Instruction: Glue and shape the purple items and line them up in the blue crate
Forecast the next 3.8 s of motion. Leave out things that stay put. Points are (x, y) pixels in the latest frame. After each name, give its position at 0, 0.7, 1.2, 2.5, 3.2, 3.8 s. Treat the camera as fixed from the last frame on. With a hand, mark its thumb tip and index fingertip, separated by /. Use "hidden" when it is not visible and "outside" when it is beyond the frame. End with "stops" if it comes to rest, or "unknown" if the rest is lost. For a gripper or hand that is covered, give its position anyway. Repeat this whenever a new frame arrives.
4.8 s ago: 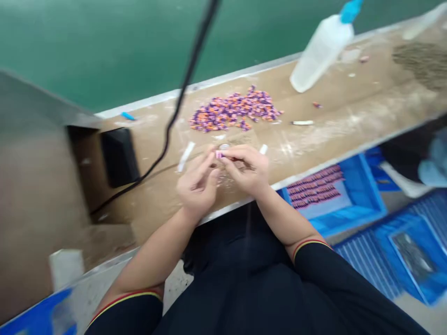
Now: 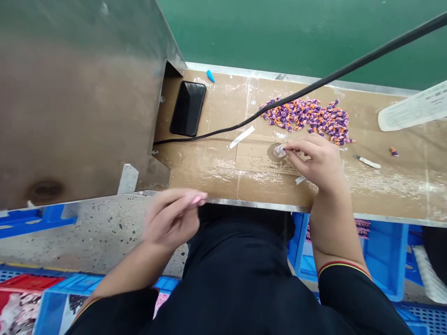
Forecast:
small purple figure: (283, 149) (280, 151) (271, 152) (270, 154) (317, 163) (322, 179)
small pink piece: (200, 200) (266, 145) (262, 152) (268, 152) hidden hidden
left hand: (200, 194)/(197, 194) (272, 145)/(268, 146) (278, 155)/(266, 159) (267, 160)/(273, 155) (267, 160)/(270, 141) (270, 158)/(269, 145)
right hand: (285, 149)/(282, 152) (278, 153)/(278, 151) (270, 155)/(270, 153) (266, 159)/(267, 156) (313, 164)/(314, 163) (324, 181)/(318, 173)

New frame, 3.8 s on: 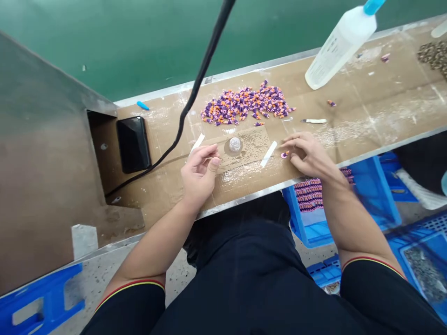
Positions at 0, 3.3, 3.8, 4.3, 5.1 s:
small purple figure: hidden (245, 128) (237, 140) (235, 145) (235, 139)
small pink piece: hidden hidden hidden (122, 266) (219, 146)
right hand: (288, 155)/(278, 151) (248, 128)/(244, 131) (241, 140)/(241, 146) (237, 144)/(237, 149) (235, 140)/(231, 144)

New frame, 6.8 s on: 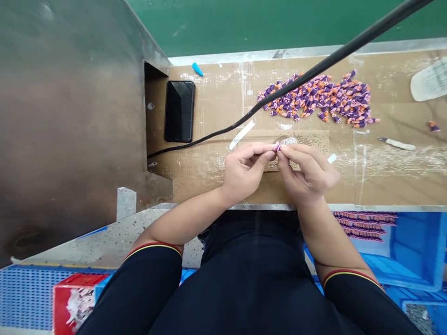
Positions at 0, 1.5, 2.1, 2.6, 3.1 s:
small purple figure: (277, 148) (334, 172) (332, 174) (405, 235) (391, 231)
left hand: (278, 154)/(280, 150) (278, 157)/(275, 143) (279, 150)/(271, 140) (272, 143)/(265, 138) (263, 141)/(264, 136)
right hand: (278, 153)/(274, 151) (333, 175)/(332, 168) (321, 171)/(325, 172) (403, 224)/(398, 229) (392, 232)/(387, 229)

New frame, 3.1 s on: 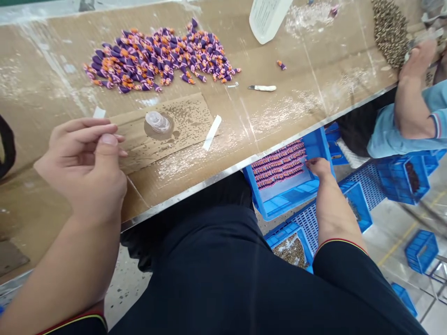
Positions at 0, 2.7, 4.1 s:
right hand: (307, 164)/(305, 163) (296, 164)/(296, 172) unknown

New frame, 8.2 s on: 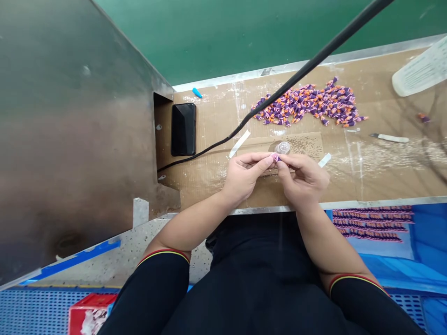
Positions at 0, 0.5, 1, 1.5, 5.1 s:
small purple figure: (277, 159) (278, 160) (281, 157) (312, 178) hidden
left hand: (279, 158)/(275, 156) (275, 167)/(281, 159) (277, 167)/(281, 156) (276, 169)/(277, 146) unknown
right hand: (279, 161)/(273, 160) (279, 162)/(275, 162) (281, 160)/(277, 159) (315, 178)/(306, 180) (310, 140)/(305, 138)

